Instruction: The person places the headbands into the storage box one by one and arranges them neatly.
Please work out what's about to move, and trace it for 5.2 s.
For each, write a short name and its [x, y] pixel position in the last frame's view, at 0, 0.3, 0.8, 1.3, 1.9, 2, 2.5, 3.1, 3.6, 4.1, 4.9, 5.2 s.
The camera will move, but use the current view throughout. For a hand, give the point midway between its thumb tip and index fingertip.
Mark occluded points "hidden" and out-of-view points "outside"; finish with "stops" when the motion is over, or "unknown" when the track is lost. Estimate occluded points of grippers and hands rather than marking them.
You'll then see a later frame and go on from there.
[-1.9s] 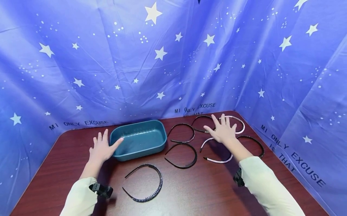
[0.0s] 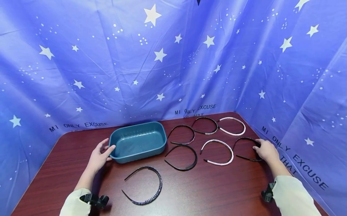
black toothed headband: [248, 149] [248, 149] [247, 148] [245, 141] [239, 137] [238, 136] [232, 135] [223, 132] [216, 129] [210, 130] [206, 129] [204, 129]
right hand: [259, 144] [263, 145] [265, 142] [263, 136] [256, 134] [254, 133] [249, 131] [241, 128] [234, 127] [228, 127] [222, 125] [220, 125]

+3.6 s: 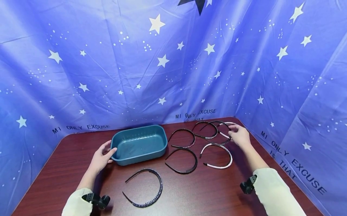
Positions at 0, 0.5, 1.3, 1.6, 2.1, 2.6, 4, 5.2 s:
black toothed headband: [216, 133] [210, 133] [206, 132] [204, 132] [200, 132] [195, 131] [186, 130] [176, 131]
right hand: [233, 130] [227, 130] [222, 129] [220, 128] [217, 128] [211, 127] [201, 126] [189, 125]

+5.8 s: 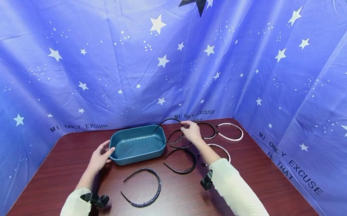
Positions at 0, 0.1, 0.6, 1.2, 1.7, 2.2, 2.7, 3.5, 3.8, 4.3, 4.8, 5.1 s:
black toothed headband: [169, 131] [169, 131] [164, 132] [158, 134] [151, 136] [148, 139] [144, 141] [141, 144] stops
right hand: [183, 125] [183, 126] [178, 127] [171, 129] [166, 131] [161, 134] [156, 136] [152, 139] stops

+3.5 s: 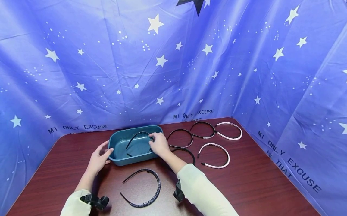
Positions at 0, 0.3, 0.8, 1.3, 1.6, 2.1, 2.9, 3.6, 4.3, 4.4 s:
right hand: [151, 139] [150, 140] [150, 140] [150, 140] [150, 141] [150, 141] [152, 138] [163, 137] [186, 135] [191, 135]

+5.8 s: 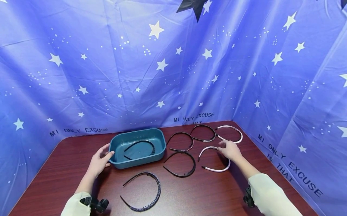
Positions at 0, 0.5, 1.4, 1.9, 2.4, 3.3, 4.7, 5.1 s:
white toothed headband: [215, 158] [215, 158] [215, 158] [215, 158] [216, 157] [216, 152] [209, 144] [206, 142]
right hand: [222, 148] [224, 150] [223, 151] [224, 150] [227, 149] [229, 145] [224, 139] [220, 137]

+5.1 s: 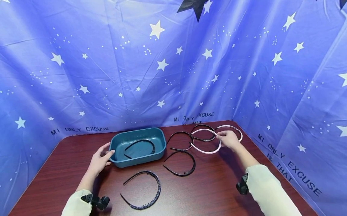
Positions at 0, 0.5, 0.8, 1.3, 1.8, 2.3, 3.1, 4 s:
white toothed headband: [205, 141] [198, 137] [194, 136] [184, 135] [176, 136] [170, 136] [163, 137] [155, 138]
right hand: [220, 137] [213, 133] [208, 132] [199, 131] [190, 131] [184, 130] [177, 131] [168, 131]

